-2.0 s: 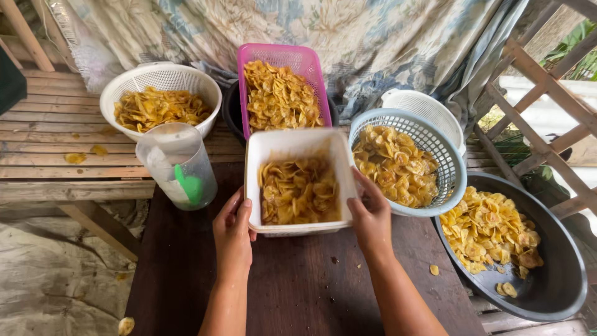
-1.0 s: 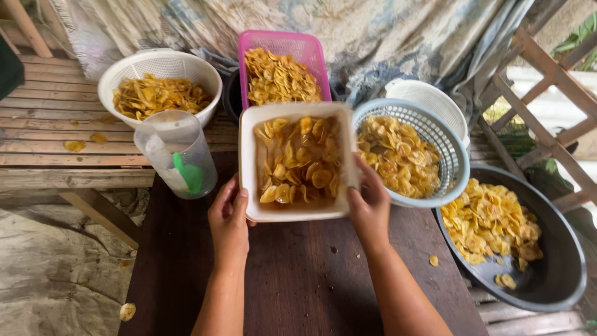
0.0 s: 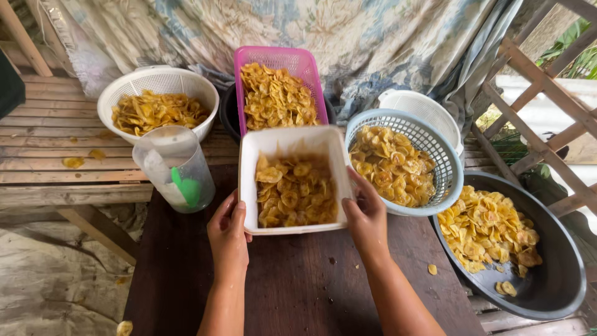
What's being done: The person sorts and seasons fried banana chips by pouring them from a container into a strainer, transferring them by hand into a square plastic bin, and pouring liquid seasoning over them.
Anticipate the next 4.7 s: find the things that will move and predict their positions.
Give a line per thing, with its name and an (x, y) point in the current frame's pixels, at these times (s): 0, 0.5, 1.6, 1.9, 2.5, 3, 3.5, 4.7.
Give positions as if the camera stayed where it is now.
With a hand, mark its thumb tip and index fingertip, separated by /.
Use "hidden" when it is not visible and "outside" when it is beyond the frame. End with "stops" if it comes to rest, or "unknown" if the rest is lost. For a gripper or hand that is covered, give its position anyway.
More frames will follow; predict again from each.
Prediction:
white square plastic bin of banana chips: (295, 180) (288, 187) (288, 190) (288, 191) (288, 185) (289, 189) (291, 176) (290, 191)

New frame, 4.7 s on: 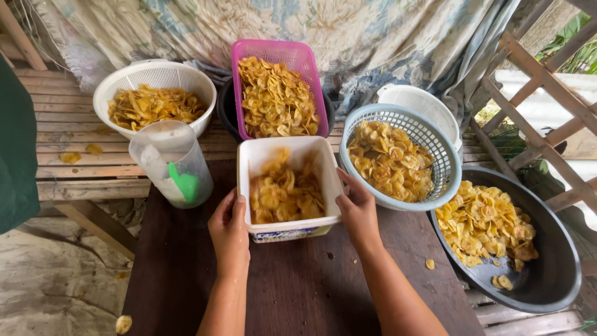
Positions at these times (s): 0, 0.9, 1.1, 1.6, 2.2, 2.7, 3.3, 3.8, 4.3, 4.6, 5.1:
white square plastic bin of banana chips: (289, 188) (290, 185) (289, 178) (295, 171) (292, 173) (295, 168) (295, 168) (293, 176) (291, 185) stops
right hand: (341, 199)/(343, 168) (343, 200)/(345, 170) (340, 197)/(343, 167) (348, 198)/(352, 167) (342, 197)/(346, 167) (348, 196)/(354, 164) (349, 198)/(355, 165) (346, 198)/(350, 166) (344, 201)/(345, 169) (343, 201)/(346, 169) (339, 198)/(341, 168)

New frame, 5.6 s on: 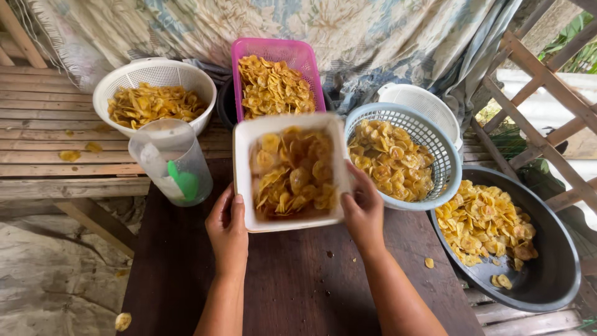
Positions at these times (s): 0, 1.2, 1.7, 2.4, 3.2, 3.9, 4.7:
right hand: (340, 197)/(343, 166) (342, 199)/(343, 166) (341, 197)/(344, 166) (343, 193)/(347, 162) (341, 199)/(343, 167) (348, 196)/(356, 162) (345, 196)/(349, 162)

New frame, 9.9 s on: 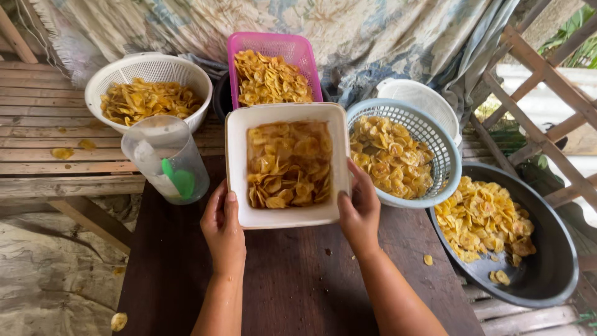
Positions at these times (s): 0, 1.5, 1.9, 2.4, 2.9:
white square plastic bin of banana chips: (288, 166) (283, 180) (289, 169) (286, 177) (286, 182)

